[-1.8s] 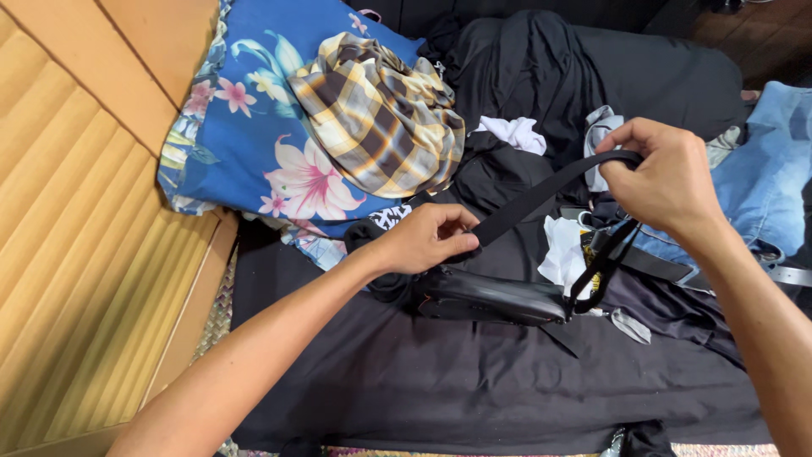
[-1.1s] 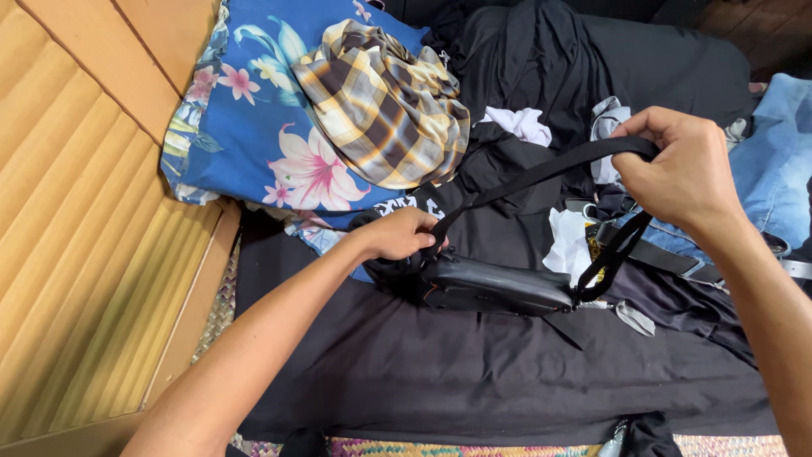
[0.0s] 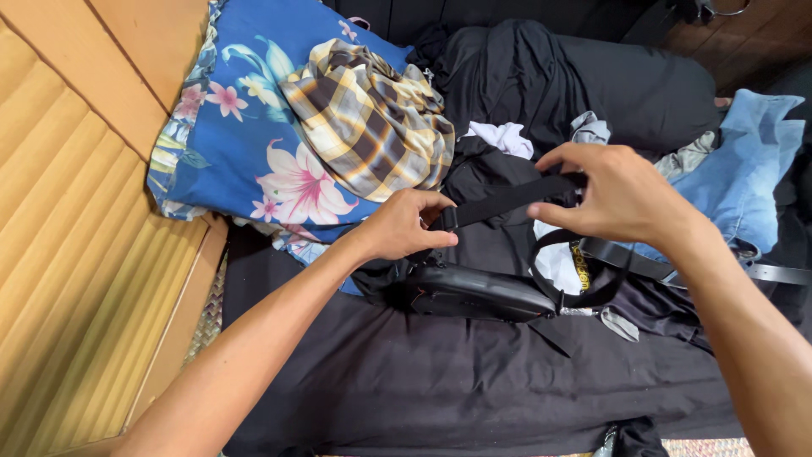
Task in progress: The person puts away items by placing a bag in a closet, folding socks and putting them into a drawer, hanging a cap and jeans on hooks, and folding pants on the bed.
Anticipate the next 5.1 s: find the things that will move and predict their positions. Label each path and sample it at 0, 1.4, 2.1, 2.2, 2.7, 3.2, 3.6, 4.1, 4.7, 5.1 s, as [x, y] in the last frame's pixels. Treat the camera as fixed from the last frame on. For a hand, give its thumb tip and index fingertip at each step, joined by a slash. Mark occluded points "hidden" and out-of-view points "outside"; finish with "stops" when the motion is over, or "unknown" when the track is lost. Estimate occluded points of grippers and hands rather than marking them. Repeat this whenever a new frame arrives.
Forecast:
small black sling bag: [482, 293] [482, 291] [490, 292] [492, 292] [495, 297] [488, 290] [472, 288] [460, 289] [461, 284] [448, 284]
left hand: [453, 242]/[453, 217] [449, 251]/[446, 220] [432, 263]/[438, 234] [441, 264]/[450, 228] [461, 239]/[447, 228] [510, 249]/[490, 235] [482, 217]/[459, 207] [416, 196]/[397, 189] [433, 259]/[433, 224] [382, 263]/[368, 242]
right hand: [538, 207]/[546, 163] [480, 213]/[504, 231] [483, 199]/[511, 214] [484, 194]/[513, 210] [522, 248]/[529, 227] [524, 249]/[529, 226] [539, 284]/[550, 281] [526, 311]/[536, 298] [509, 310]/[528, 271] [488, 307]/[501, 269]

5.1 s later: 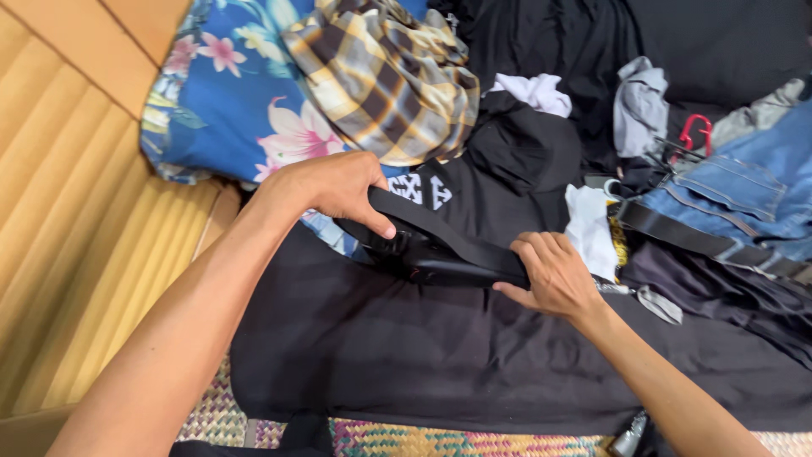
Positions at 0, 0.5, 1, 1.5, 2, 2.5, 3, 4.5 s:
small black sling bag: [457, 260] [435, 254] [469, 253] [468, 254] [480, 261] [469, 234] [321, 264] outside
left hand: [384, 236]/[371, 213] [328, 221]/[336, 190] [470, 218]/[453, 186] [483, 292]/[482, 227] [475, 277]/[478, 245] [465, 252]/[464, 222] [329, 262]/[308, 232] outside
right hand: [499, 286]/[516, 246] [488, 271]/[489, 229] [484, 275]/[498, 229] [487, 282]/[551, 200] [493, 288]/[508, 230] [497, 257]/[501, 204] [361, 243]/[332, 187] outside

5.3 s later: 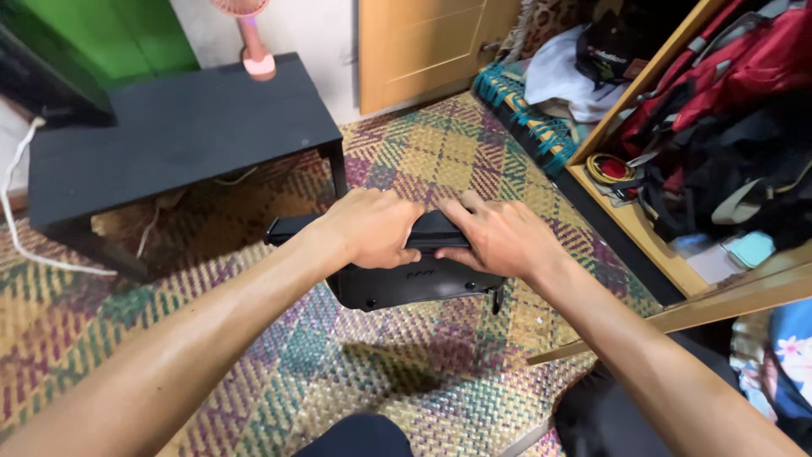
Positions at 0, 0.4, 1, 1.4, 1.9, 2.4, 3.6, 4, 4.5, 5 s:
small black sling bag: [416, 264] [398, 214] [429, 123] [497, 82] [556, 40] [592, 51] outside [807, 121] [756, 129] [739, 133]
left hand: [414, 259]/[406, 227] [399, 215]/[400, 183] [423, 132]/[419, 102] [479, 88]/[473, 57] [520, 58]/[523, 19] [562, 57]/[573, 34] outside/[806, 69] [808, 125]/outside [741, 123]/[760, 115] [703, 135]/[700, 132]
right hand: [442, 255]/[448, 206] [424, 212]/[437, 173] [448, 129]/[463, 90] [507, 88]/[522, 41] [559, 57]/[577, 17] [610, 69]/[628, 32] [755, 158]/outside [760, 162]/[790, 138] [724, 169]/[739, 143] [703, 178]/[723, 141]

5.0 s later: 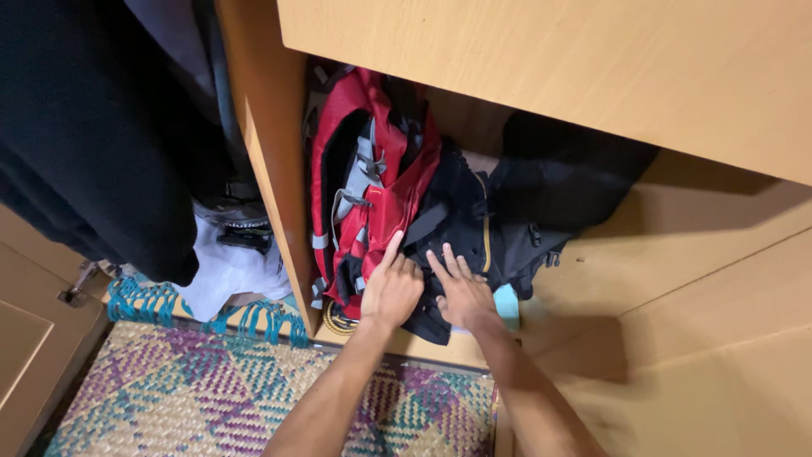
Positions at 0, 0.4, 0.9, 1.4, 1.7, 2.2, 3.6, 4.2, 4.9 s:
small black sling bag: [438, 254] [437, 267] [481, 253] [481, 253] [481, 253] [481, 253] [481, 253] hidden hidden
left hand: [411, 278]/[407, 269] [398, 317]/[391, 317] [319, 361]/[321, 304] outside/[140, 394] outside outside outside outside outside
right hand: [445, 301]/[431, 252] [446, 299]/[443, 277] [404, 332]/[399, 288] [308, 425]/[290, 332] outside/[285, 403] outside outside outside outside

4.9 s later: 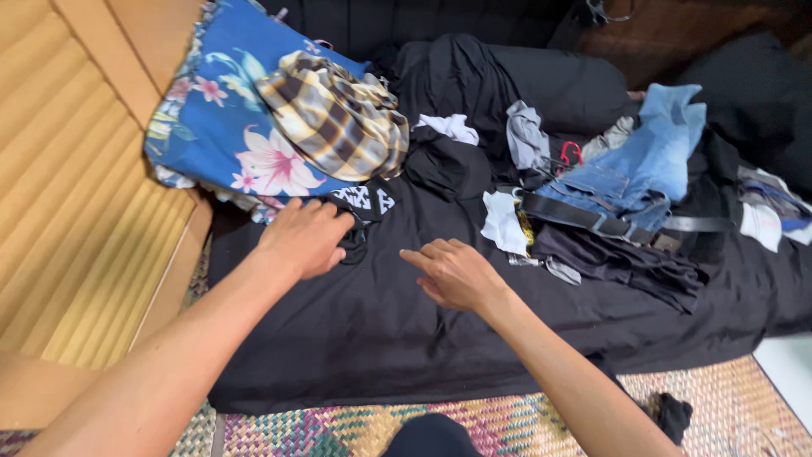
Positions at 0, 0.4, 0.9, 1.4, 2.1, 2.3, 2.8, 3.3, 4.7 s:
black sock with white arrows: [351, 218] [351, 218] [351, 218] [358, 203] [381, 214] [393, 212] [403, 222] [424, 237] [436, 284]
left hand: [339, 256]/[341, 227] [365, 215]/[364, 193] [355, 214]/[352, 191] [350, 192]/[350, 188] [383, 206]/[376, 199] [386, 225]/[381, 219] [360, 211]/[365, 211] [388, 257]/[394, 253] [384, 324]/[380, 307]
right hand: [423, 282]/[405, 251] [414, 236]/[409, 204] [402, 253]/[401, 227] [384, 238]/[401, 199] [416, 200]/[415, 195] [440, 188]/[441, 187] [473, 186]/[470, 188] [483, 193]/[485, 192] [432, 324]/[443, 284]

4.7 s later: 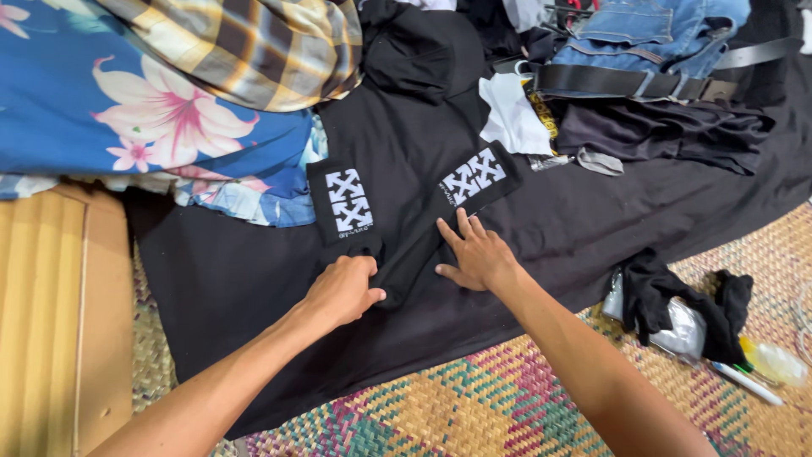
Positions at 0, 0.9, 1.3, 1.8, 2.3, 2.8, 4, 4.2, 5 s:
black sock with white arrows: [434, 222] [423, 242] [449, 207] [451, 212] [434, 218] stops
black sock with white arrows: [349, 216] [349, 216] [349, 216] [349, 216] [349, 216] [342, 226] [339, 230] [331, 213] [316, 192]
left hand: [383, 293]/[372, 271] [386, 287]/[412, 224] [430, 205]/[413, 209] [440, 221]/[434, 187] [432, 233]/[425, 194] [347, 237]/[327, 227] [337, 259]/[329, 251] [331, 249]/[322, 254] [338, 241]/[323, 247]
right hand: [438, 270]/[441, 218] [441, 268]/[422, 250] [458, 213]/[447, 235] [462, 227]/[480, 184] [458, 239]/[465, 197] [380, 299]/[377, 261] [377, 185]/[375, 209] [364, 155]/[361, 178] [333, 180]/[340, 146]

